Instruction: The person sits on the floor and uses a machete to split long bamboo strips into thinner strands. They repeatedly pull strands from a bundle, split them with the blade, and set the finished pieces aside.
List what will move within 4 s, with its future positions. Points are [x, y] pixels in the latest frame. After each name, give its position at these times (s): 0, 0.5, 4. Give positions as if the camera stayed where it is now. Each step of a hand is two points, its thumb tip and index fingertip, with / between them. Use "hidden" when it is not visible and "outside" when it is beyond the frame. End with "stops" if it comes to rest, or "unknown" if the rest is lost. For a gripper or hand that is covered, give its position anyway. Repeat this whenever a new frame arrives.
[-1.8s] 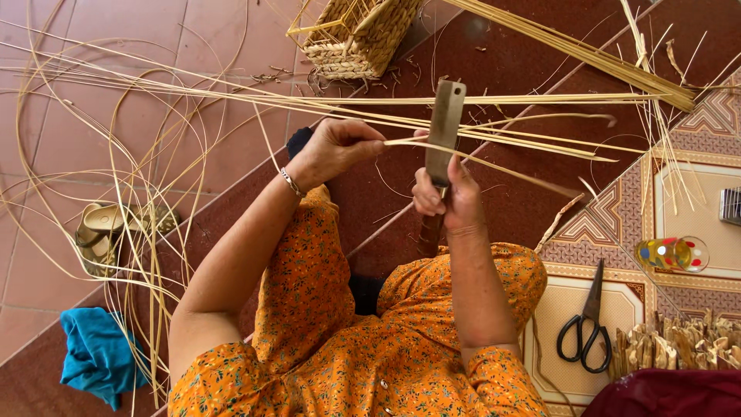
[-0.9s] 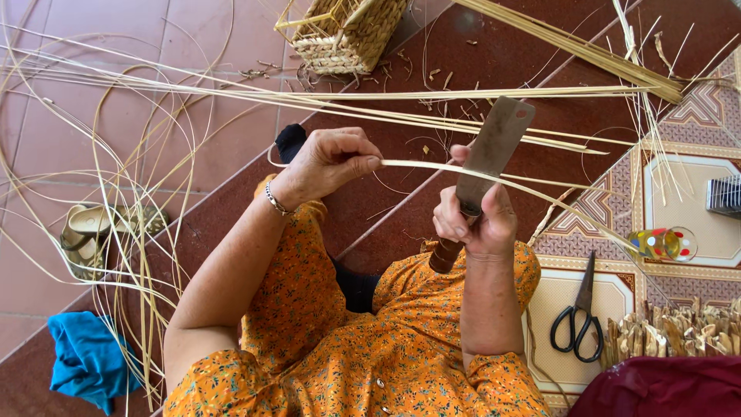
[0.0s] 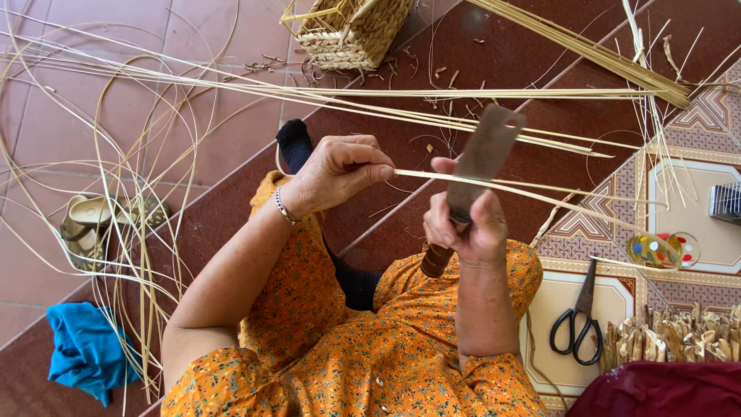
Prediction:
machete with wooden handle: [472, 185] [477, 184] [436, 185]
thin split bamboo strip: [411, 173] [403, 167] [1, 93]
left hand: [392, 177]/[391, 171] [387, 169]/[388, 163] outside
right hand: [484, 199]/[433, 166] [489, 196]/[448, 166] [449, 165]/[416, 162]

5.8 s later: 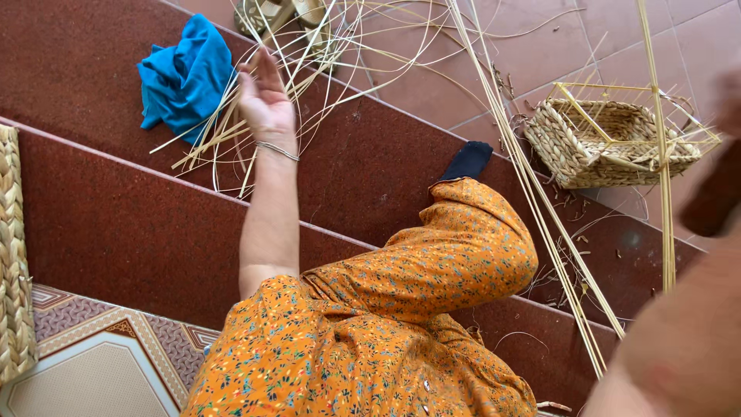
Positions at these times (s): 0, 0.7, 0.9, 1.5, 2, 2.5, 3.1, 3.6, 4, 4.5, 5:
machete with wooden handle: hidden [579, 275] [554, 308] [538, 364] [550, 402] outside outside outside outside outside [627, 397]
thin split bamboo strip: [261, 70] [289, 112] [284, 128] [309, 131] hidden hidden hidden hidden hidden hidden hidden
long pale bamboo strip: hidden hidden hidden hidden hidden [558, 317] [617, 379] [680, 415] [647, 371] [532, 237] [573, 299]
left hand: [237, 65]/[243, 55] [275, 107]/[284, 102] [275, 124]/[291, 124] [313, 123]/[324, 132] [527, 277]/[525, 273] [561, 331]/[573, 329] [611, 400]/[636, 408] outside [643, 399]/[644, 392] [539, 260]/[534, 250] [592, 368]/[590, 357]

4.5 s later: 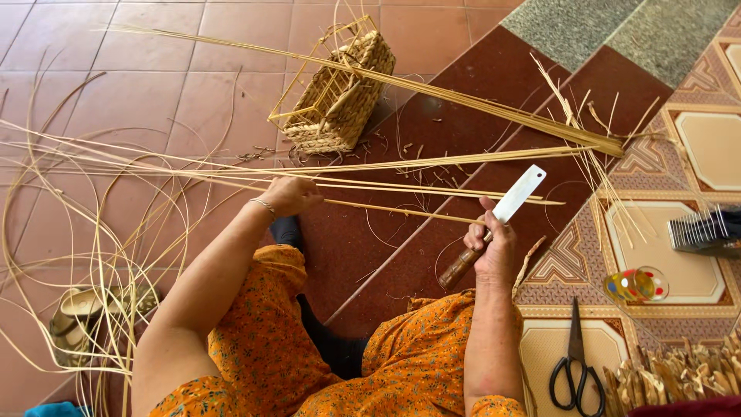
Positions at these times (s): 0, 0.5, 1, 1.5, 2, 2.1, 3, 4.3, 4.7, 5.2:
machete with wooden handle: [496, 222] [453, 182] [457, 187] [449, 190] [443, 218] [444, 220] stops
long pale bamboo strip: [301, 197] [361, 187] [348, 170] [340, 171] [338, 187] [343, 187] [345, 187] [349, 192] [350, 196] [344, 196]
left hand: [324, 199]/[321, 197] [428, 198]/[423, 193] [437, 176]/[434, 177] [422, 173]/[424, 170] [416, 202]/[417, 200] [418, 204]/[418, 202] [418, 203]/[417, 201] [424, 213]/[420, 210] [424, 215]/[422, 211] [416, 216]/[411, 219]
right hand: [489, 213]/[480, 203] [433, 189]/[434, 172] [480, 181]/[451, 166] [467, 190]/[444, 170] [461, 220]/[431, 196] [460, 221]/[428, 199] [466, 219]/[428, 200] [463, 228]/[431, 209] [462, 225]/[430, 208] [461, 230]/[425, 212]

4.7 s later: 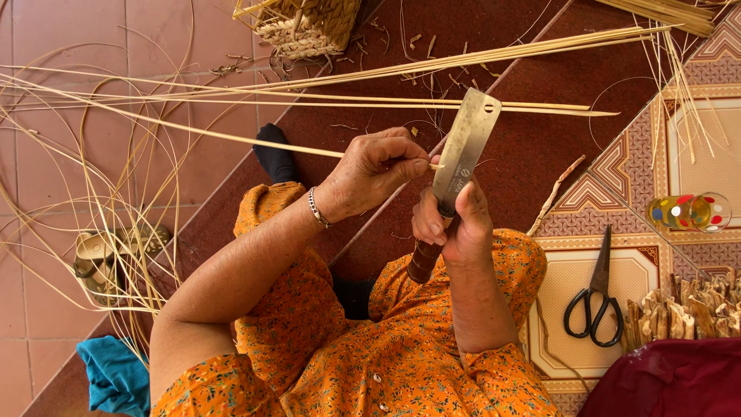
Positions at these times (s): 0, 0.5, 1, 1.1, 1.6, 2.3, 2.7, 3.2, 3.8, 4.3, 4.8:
machete with wooden handle: [456, 182] [458, 182] [454, 179] [456, 181] [486, 181] [477, 184] [468, 184] [459, 183] [471, 195] [457, 190] [432, 190]
long pale bamboo strip: [324, 152] [318, 151] [321, 159] [322, 161] [318, 152] [325, 149] [325, 152] [324, 156] [329, 165] [332, 161] [337, 173]
left hand: [426, 169]/[423, 163] [416, 169]/[411, 170] [424, 176]/[417, 177] [425, 179]/[418, 178] [419, 173]/[412, 168] [432, 172]/[425, 167] [438, 178]/[430, 174] [436, 174]/[431, 169] [437, 190]/[429, 186] [439, 184]/[435, 161] [451, 199]/[456, 185]
right hand: [477, 186]/[434, 160] [475, 192]/[427, 165] [472, 191]/[427, 171] [473, 192]/[427, 171] [504, 189]/[448, 168] [499, 190]/[444, 161] [492, 191]/[434, 167] [485, 186]/[433, 167] [493, 203]/[436, 181] [479, 192]/[438, 177] [450, 191]/[426, 195]

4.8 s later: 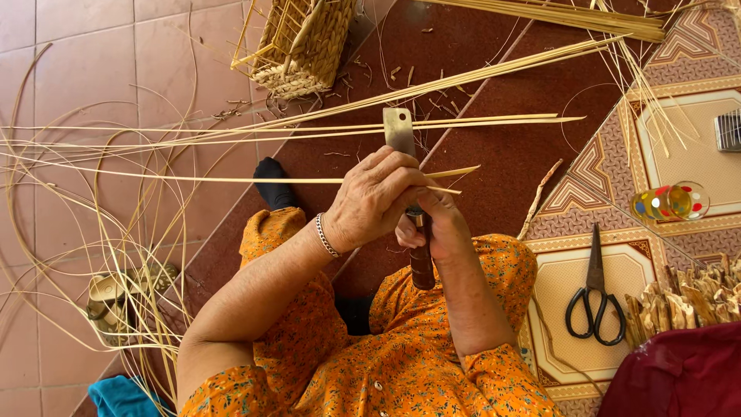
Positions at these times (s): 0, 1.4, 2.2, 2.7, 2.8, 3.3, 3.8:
machete with wooden handle: [409, 191] [497, 148] [450, 194] [430, 216] [429, 230] [431, 192] [477, 171]
long pale bamboo strip: [318, 181] [259, 89] [497, 128] [532, 155] [617, 117] [395, 157] [331, 120]
left hand: [424, 194]/[424, 180] outside [433, 8]/[484, 58] [670, 104]/[657, 88] [569, 165]/[558, 107] [423, 118]/[417, 133] [276, 101]/[309, 116]
right hand: [425, 189]/[405, 196] [519, 129]/[487, 126] [475, 182]/[430, 165] [447, 180]/[427, 188] [440, 180]/[426, 187] [448, 164]/[424, 176] [494, 150]/[463, 138]

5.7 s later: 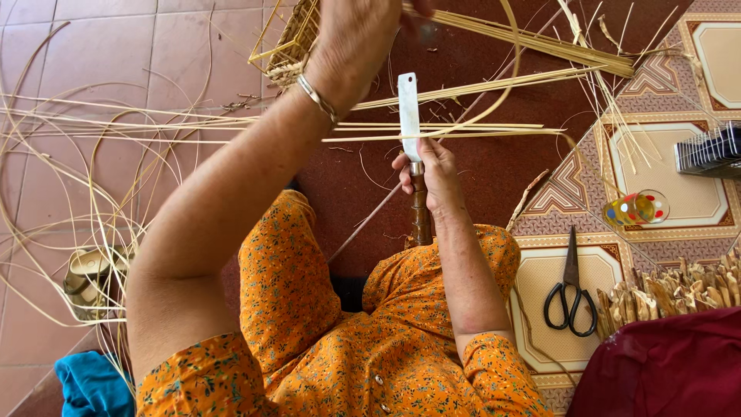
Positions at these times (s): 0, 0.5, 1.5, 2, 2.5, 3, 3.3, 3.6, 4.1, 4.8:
machete with wooden handle: [413, 156] [410, 174] [482, 136] [557, 113] [427, 138] [368, 117] [391, 132] [366, 153] [408, 143] [466, 128]
long pale bamboo strip: [434, 136] [442, 108] [343, 87] [363, 74] [440, 111] [343, 122] [383, 128] [337, 161] [215, 216] [322, 196]
left hand: outside [447, 101]/[427, 48] [192, 35]/[219, 49] [16, 8]/[45, 15] outside/[311, 2] [701, 113]/outside [355, 120]/[342, 81] [323, 165]/[315, 157] [282, 305]/[272, 285] [297, 188]/[290, 189]
right hand: [420, 137]/[404, 140] [400, 120]/[396, 129] [492, 109]/[472, 119] [575, 89]/[539, 101] [444, 121]/[416, 121] [398, 127]/[376, 131] [408, 125]/[378, 138] [387, 158]/[351, 155] [364, 348]/[340, 339] [484, 141]/[446, 153]

